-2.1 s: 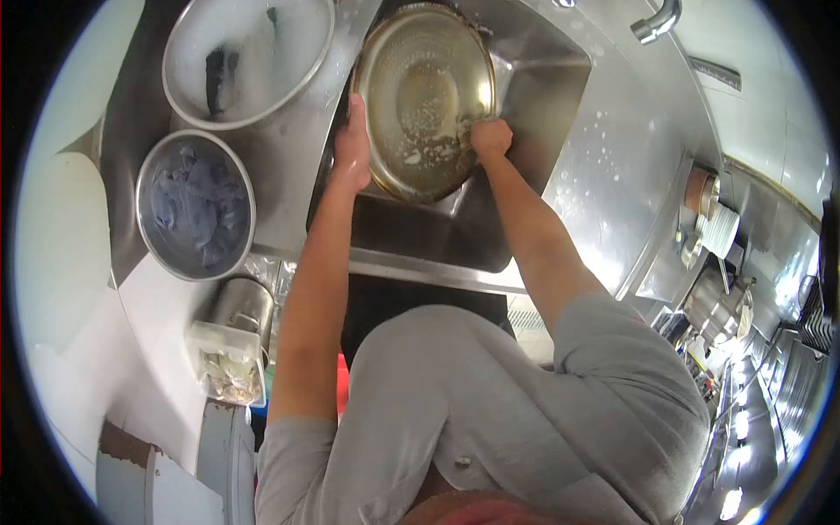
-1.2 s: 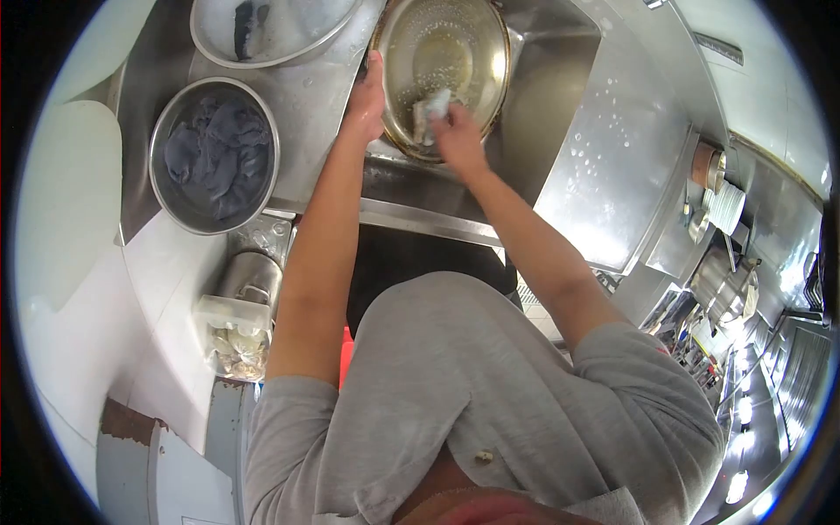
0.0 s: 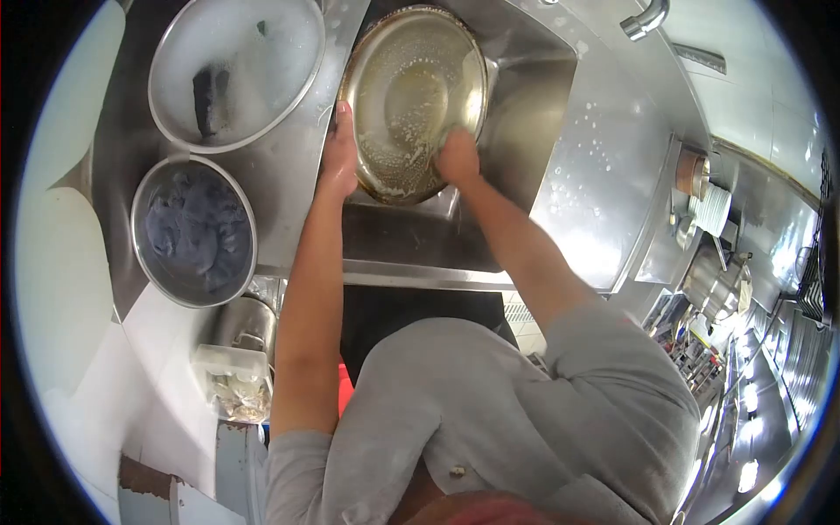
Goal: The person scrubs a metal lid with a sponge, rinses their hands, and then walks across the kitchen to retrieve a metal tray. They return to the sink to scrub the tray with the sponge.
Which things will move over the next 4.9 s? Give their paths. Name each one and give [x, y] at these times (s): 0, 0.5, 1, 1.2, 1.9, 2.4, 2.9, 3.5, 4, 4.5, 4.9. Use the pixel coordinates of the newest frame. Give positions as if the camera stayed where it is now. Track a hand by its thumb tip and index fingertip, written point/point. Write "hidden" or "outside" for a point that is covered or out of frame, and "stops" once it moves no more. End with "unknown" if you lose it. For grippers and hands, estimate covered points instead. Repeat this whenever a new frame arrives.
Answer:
scrubbing sponge: [442, 152] [455, 62] [381, 73] [376, 154] [453, 60] [440, 99] [377, 158] [423, 177] [455, 150] [460, 68] [457, 50]
right hand: [448, 147]/[450, 136] [449, 76]/[461, 66] [380, 96]/[390, 62] [389, 166]/[371, 132] [433, 87]/[431, 70] [436, 125]/[433, 104] [398, 186]/[386, 161] [426, 191]/[424, 186] [445, 170]/[445, 162] [451, 91]/[453, 74] [441, 84]/[445, 61]

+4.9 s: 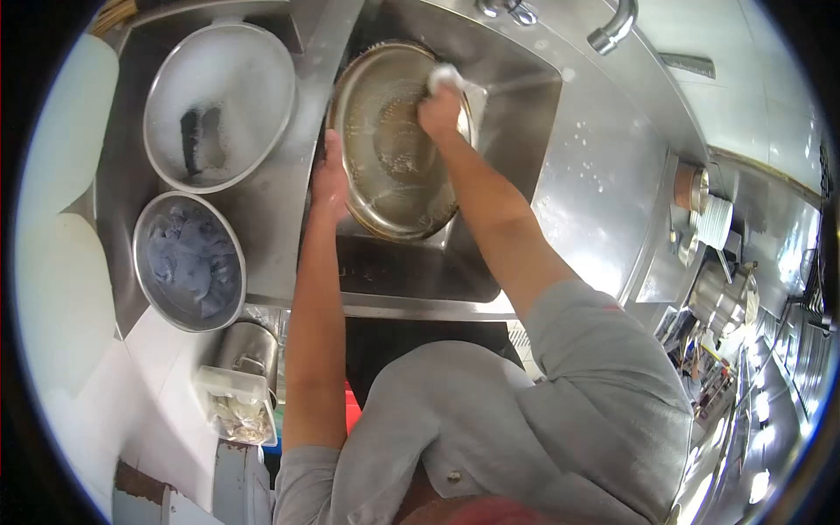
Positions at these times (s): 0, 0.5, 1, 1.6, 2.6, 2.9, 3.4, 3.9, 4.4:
scrubbing sponge: [444, 79] [445, 84] [365, 60] [460, 143] [412, 161] [405, 43] [333, 162] [347, 96] [380, 60]
left hand: [328, 129]/[341, 142] [329, 135]/[340, 144] [329, 134]/[337, 148] [330, 136]/[334, 142] [354, 169]/[340, 166] [362, 194]/[334, 186] [351, 183]/[327, 172] [352, 193]/[328, 189] [358, 189]/[330, 185]
right hand: [429, 114]/[432, 91] [448, 97]/[453, 79] [382, 72]/[362, 53] [462, 142]/[468, 141] [419, 154]/[421, 137] [412, 60]/[405, 31] [368, 163]/[332, 165] [371, 106]/[350, 91] [392, 74]/[383, 58]

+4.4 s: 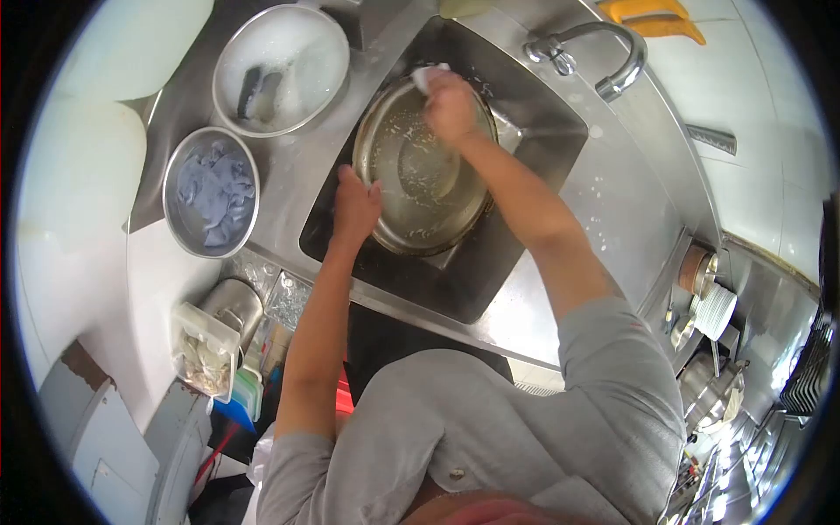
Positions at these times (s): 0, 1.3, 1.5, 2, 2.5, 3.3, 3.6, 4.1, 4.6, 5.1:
scrubbing sponge: [429, 77] [479, 165] [480, 154] [487, 157] [487, 135] [460, 103] [441, 213] [371, 216] [400, 84] [388, 99]
left hand: [377, 183]/[354, 173] [377, 173]/[356, 166] [375, 173]/[353, 165] [373, 174]/[352, 169] [374, 178]/[353, 171] [379, 172]/[357, 170] [370, 163]/[358, 170] [359, 148]/[362, 156] [383, 199]/[361, 179] [376, 203]/[354, 186]
right hand: [436, 92]/[432, 76] [459, 178]/[475, 156] [463, 163]/[482, 147] [482, 163]/[491, 154] [480, 152]/[483, 143] [454, 106]/[458, 99] [437, 222]/[438, 210] [382, 229]/[375, 217] [403, 110]/[391, 85] [397, 116]/[386, 93]

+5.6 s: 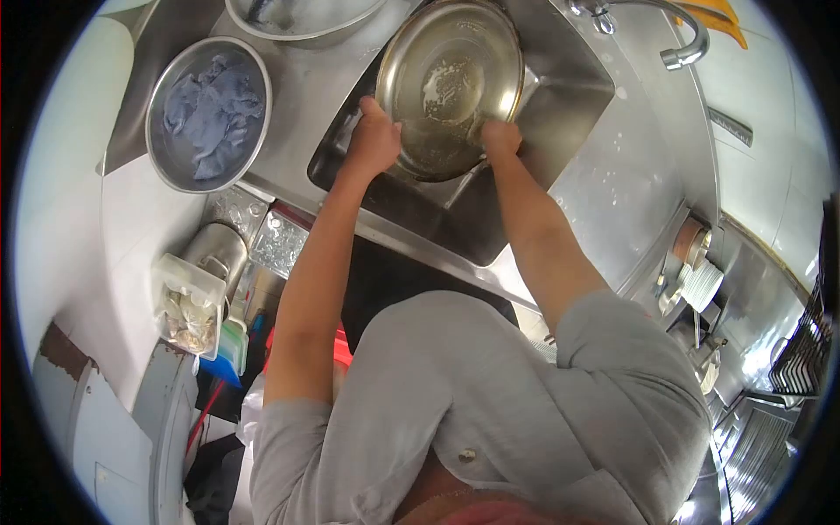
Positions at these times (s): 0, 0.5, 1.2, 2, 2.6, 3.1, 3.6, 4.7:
round metal lid: [450, 89] [448, 97] [446, 100] [574, 188] [510, 155] [443, 128] [451, 100] [444, 105]
scrubbing sponge: [483, 135] [389, 155] [472, 81] [621, 165] [621, 48] [479, 68] [404, 94] [496, 125]
left hand: [398, 123]/[374, 108] [387, 96]/[362, 100] [395, 115]/[380, 114] [539, 82]/[624, 64] [450, 138]/[467, 122] [398, 110]/[409, 91] [381, 58]/[394, 85] [393, 81]/[390, 97]
right hand: [490, 124]/[498, 130] [401, 148]/[398, 142] [449, 85]/[453, 71] [606, 193]/[601, 153] [610, 52]/[632, 17] outside [393, 124]/[396, 96] [500, 125]/[501, 128]

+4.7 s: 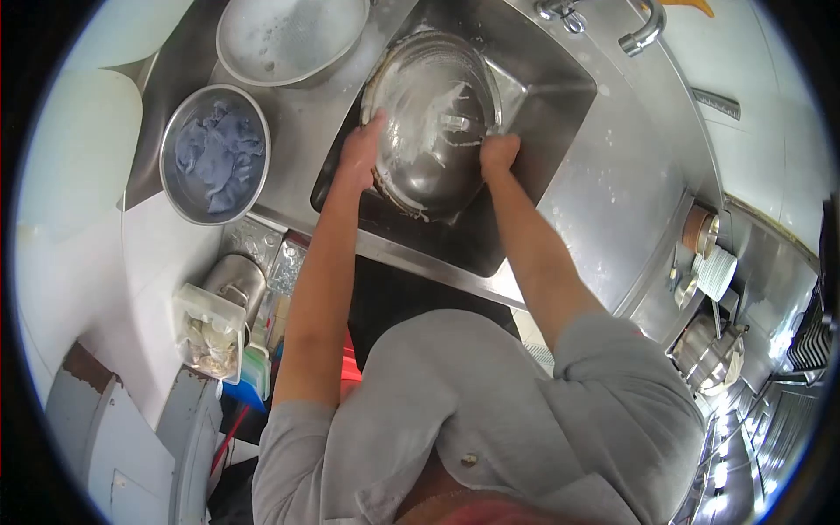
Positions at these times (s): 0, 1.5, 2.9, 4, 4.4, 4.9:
scrubbing sponge: [490, 139] [472, 55] [466, 142] [471, 96] [453, 44] [487, 66]
right hand: [493, 139]/[494, 141] [473, 53]/[472, 56] [451, 151]/[465, 136] [478, 106]/[471, 105] [455, 51]/[448, 38] [485, 76]/[483, 70]

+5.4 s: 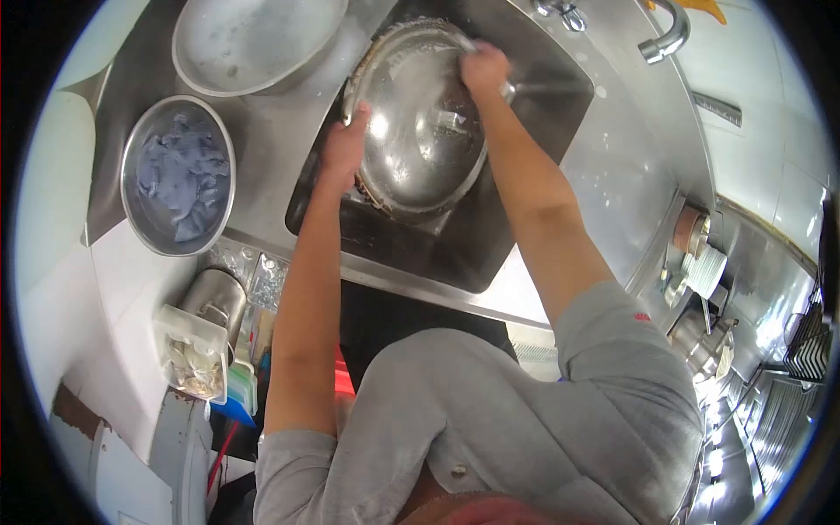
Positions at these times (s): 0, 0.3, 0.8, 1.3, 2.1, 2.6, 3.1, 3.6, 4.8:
round metal lid: [416, 118] [418, 123] [427, 114] [430, 113] [425, 113] [438, 116] [430, 116] stops
scrubbing sponge: [469, 47] [460, 41] [406, 219] [377, 101] [479, 84] outside stops
left hand: [364, 103]/[350, 127] [366, 104]/[357, 126] [369, 103]/[356, 119] [348, 91]/[356, 105] [364, 97]/[350, 116] [386, 136]/[361, 104] [512, 75]/[511, 88] [532, 68]/[539, 87] [553, 52]/[577, 70]
right hand: [468, 55]/[468, 52] [460, 50]/[461, 47] [417, 203]/[421, 206] [370, 118]/[361, 112] [471, 82]/[473, 67] [587, 23]/[584, 27] [587, 20]/[577, 11] [583, 46]/[593, 29] [561, 52]/[548, 64]

